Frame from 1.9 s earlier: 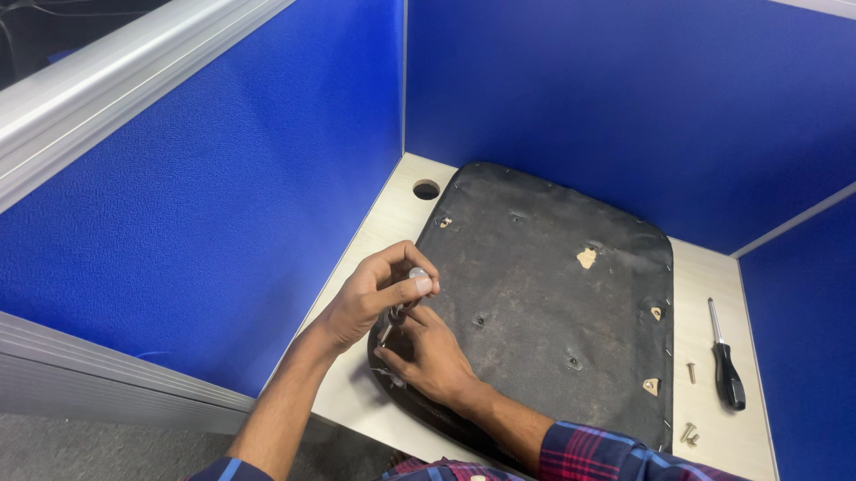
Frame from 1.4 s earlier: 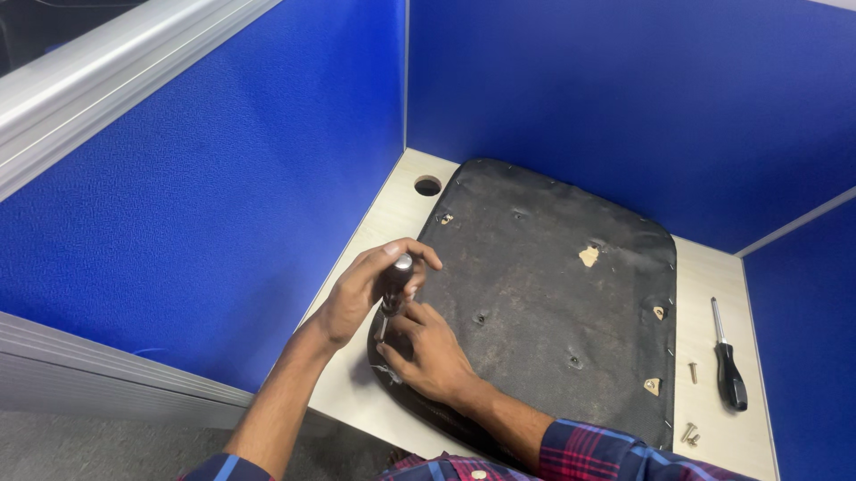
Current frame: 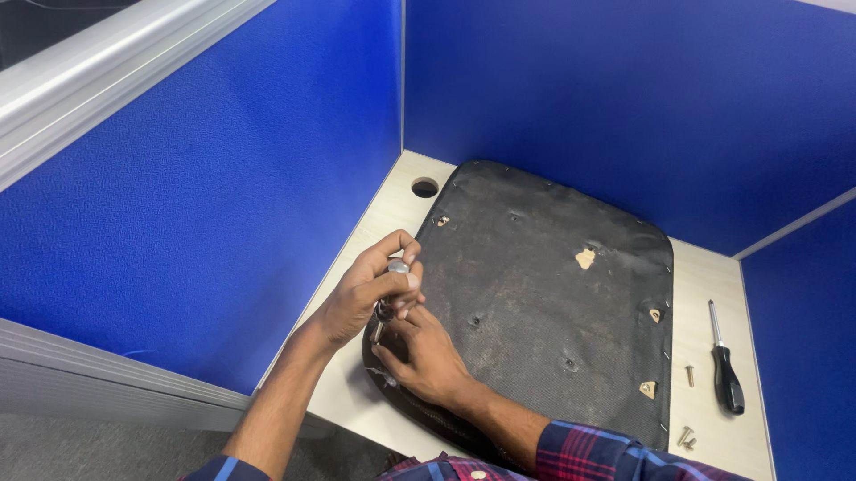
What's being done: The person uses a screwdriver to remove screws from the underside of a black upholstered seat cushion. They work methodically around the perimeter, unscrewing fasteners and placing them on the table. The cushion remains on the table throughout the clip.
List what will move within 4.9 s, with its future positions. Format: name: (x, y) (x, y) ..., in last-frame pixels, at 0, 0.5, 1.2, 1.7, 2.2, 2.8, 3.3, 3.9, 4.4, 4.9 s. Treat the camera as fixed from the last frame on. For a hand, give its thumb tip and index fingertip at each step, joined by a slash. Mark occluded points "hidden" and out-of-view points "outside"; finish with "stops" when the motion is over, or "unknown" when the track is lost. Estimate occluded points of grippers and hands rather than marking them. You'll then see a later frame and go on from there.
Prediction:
left hand: (412, 274)/(414, 270) (403, 271)/(420, 284) (391, 250)/(412, 274) (404, 262)/(403, 263) (421, 258)/(396, 272) (397, 252)/(412, 282) (405, 267)/(408, 281) (408, 259)/(399, 265) (390, 245)/(413, 276) (406, 262)/(401, 259)

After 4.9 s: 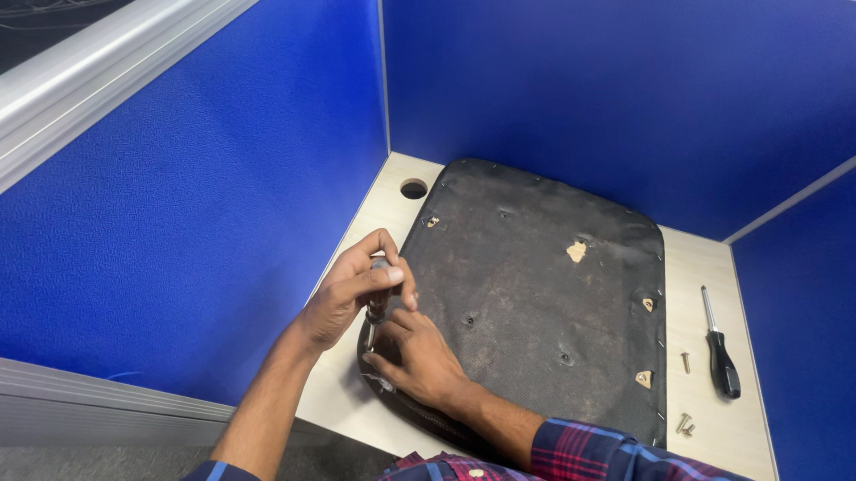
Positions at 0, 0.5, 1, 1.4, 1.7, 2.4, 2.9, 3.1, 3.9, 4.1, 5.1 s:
red and black handled screwdriver: (377, 298) (379, 297) (371, 289) (383, 283) (397, 287) (383, 324) (370, 331) (363, 346) (354, 311) (352, 303) (558, 269)
left hand: (396, 269)/(392, 266) (384, 268)/(405, 278) (371, 256)/(406, 267) (412, 289)/(411, 254) (415, 303)/(404, 265) (377, 360)/(372, 350) (379, 361)/(367, 352) (382, 355)/(367, 348) (375, 356)/(368, 330) (375, 355)/(367, 329) (397, 350)/(362, 308)
right hand: (369, 360)/(379, 349) (367, 362)/(382, 349) (369, 361)/(381, 339) (413, 298)/(396, 292) (379, 279)/(410, 275) (378, 340)/(382, 280) (359, 349)/(351, 317) (354, 316)/(369, 282) (338, 317)/(332, 289) (348, 314)/(335, 279) (562, 294)/(575, 264)

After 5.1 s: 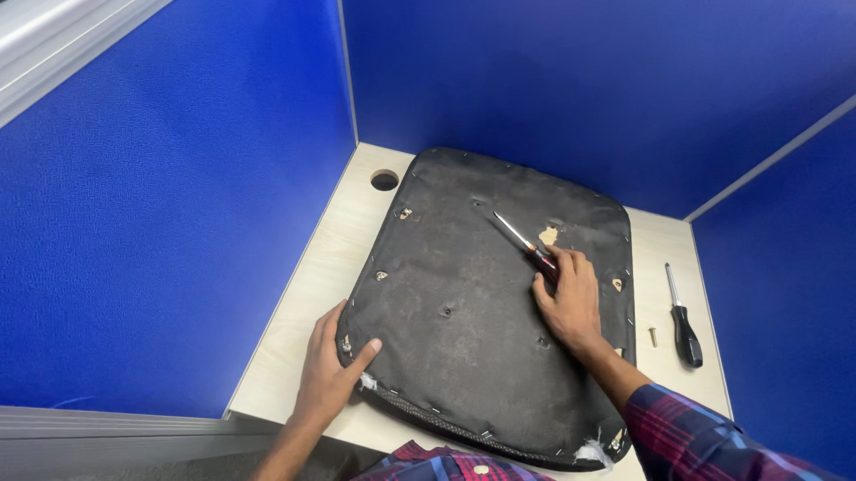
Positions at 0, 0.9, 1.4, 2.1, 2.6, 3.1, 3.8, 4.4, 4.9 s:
black upholstered seat cushion: (498, 291) (519, 286) (539, 286) (547, 292) (556, 295) (538, 291) (541, 280) (549, 274) (549, 274)
red and black handled screwdriver: (534, 254) (599, 274) stops
left hand: (378, 343)/(341, 302) (517, 329)/(507, 282) (493, 327)/(494, 285) (496, 320)/(468, 282) (474, 302)/(460, 259) (496, 305)/(466, 268) (492, 278)/(478, 236) (486, 277)/(479, 239) (579, 301)/(570, 258)
right hand: (539, 277)/(551, 248) (582, 261)/(604, 233) (575, 287)/(605, 255) (581, 263)/(585, 228) (592, 299)/(610, 265) (580, 272)/(573, 238) (615, 279)/(616, 258) (624, 433)/(678, 371) (603, 413)/(657, 359)

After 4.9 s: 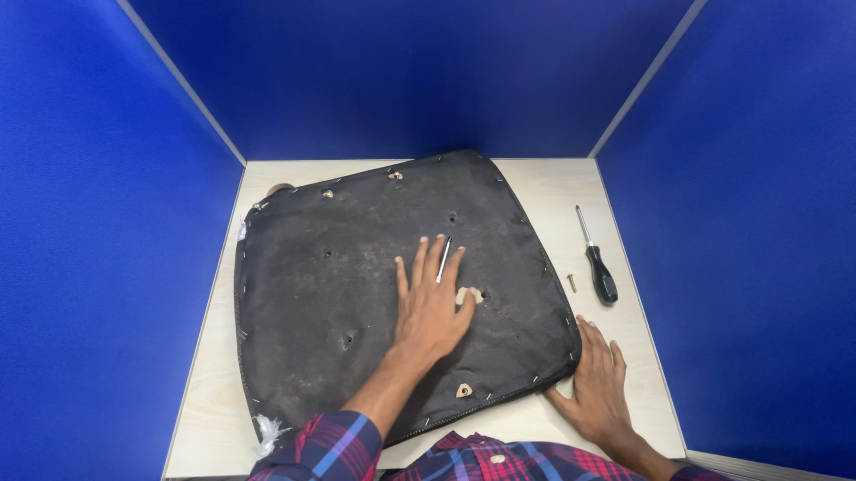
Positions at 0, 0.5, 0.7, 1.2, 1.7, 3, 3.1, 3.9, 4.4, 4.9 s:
black upholstered seat cushion: (399, 290) (399, 290) (399, 290) (399, 290) (400, 287) (420, 312) (421, 311) (446, 299) (447, 292) (443, 292)
red and black handled screwdriver: (439, 278) (439, 278) (439, 278) (439, 278) (439, 278) (439, 278) (408, 339) (502, 245) (526, 298) (500, 300)
black handled screwdriver: (598, 263) (598, 263) (598, 263) (614, 231) (587, 233) stops
left hand: (470, 293)/(454, 249) (454, 300)/(441, 258) (454, 296)/(441, 254) (448, 292)/(435, 248) (398, 267)/(382, 231) (422, 292)/(412, 252) (412, 286)/(410, 254) (375, 264)/(367, 227) (395, 220)/(385, 181) (387, 225)/(359, 183)
right hand: (534, 387)/(578, 319) (587, 380)/(592, 346) (597, 332)/(595, 305) (597, 279)/(605, 256) (498, 247)/(513, 213) (457, 348)/(438, 302) (432, 363)/(410, 321) (511, 219)/(503, 239) (495, 338)/(535, 300) (485, 360)/(516, 302)

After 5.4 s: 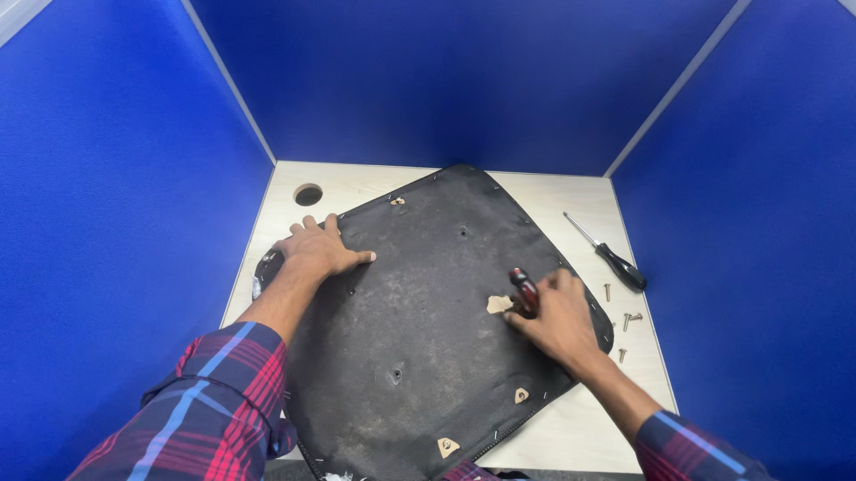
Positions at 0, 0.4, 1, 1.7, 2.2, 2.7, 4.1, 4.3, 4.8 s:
black upholstered seat cushion: (428, 310) (429, 310) (419, 310) (394, 318) (405, 313) (421, 324) (405, 316) stops
red and black handled screwdriver: (528, 297) (550, 314) (567, 328) (558, 285) (549, 307) (541, 287) (582, 287) (591, 271) (594, 269)
left hand: (373, 260)/(332, 222) (372, 263)/(330, 227) (360, 266)/(312, 232) (319, 309)/(272, 310) (324, 319)/(265, 274) (303, 392)/(365, 292) (344, 448)/(426, 341) (370, 453)/(433, 335) (420, 450)/(446, 324)
right hand: (504, 322)/(535, 306) (526, 344)/(563, 339) (544, 356)/(576, 372) (534, 292)/(541, 302) (532, 320)/(547, 324) (555, 302)/(550, 297) (571, 299)/(593, 305) (584, 285)/(600, 288) (582, 278)/(591, 286)

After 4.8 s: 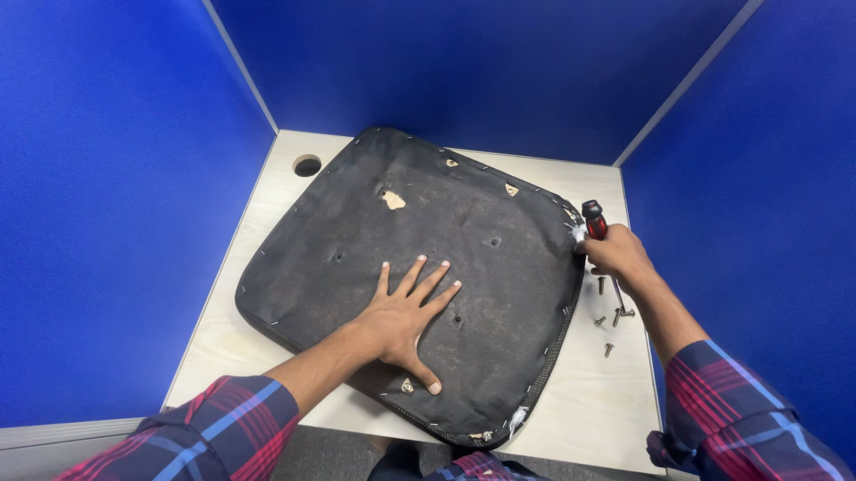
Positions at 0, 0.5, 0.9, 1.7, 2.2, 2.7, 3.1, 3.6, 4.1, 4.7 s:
red and black handled screwdriver: (599, 232) (641, 208) (618, 232) (582, 255) (581, 255) (587, 256) (586, 256) (576, 256) (483, 298) (428, 334)
left hand: (429, 400)/(453, 284) (468, 397)/(468, 283) (467, 322)/(463, 260) (534, 424)/(565, 409) (553, 430)/(562, 421) (527, 403)/(547, 375) (473, 374)/(497, 331) (425, 349)/(439, 306) (354, 378)/(357, 354) (357, 375)/(357, 356)
right hand: (583, 246)/(590, 254) (630, 190)/(643, 202) (616, 242)/(634, 223) (579, 269)/(591, 251) (578, 271)/(589, 253) (577, 273)/(599, 254) (578, 271)/(599, 254) (570, 275)/(588, 257) (488, 310)/(483, 291) (436, 348)/(425, 328)

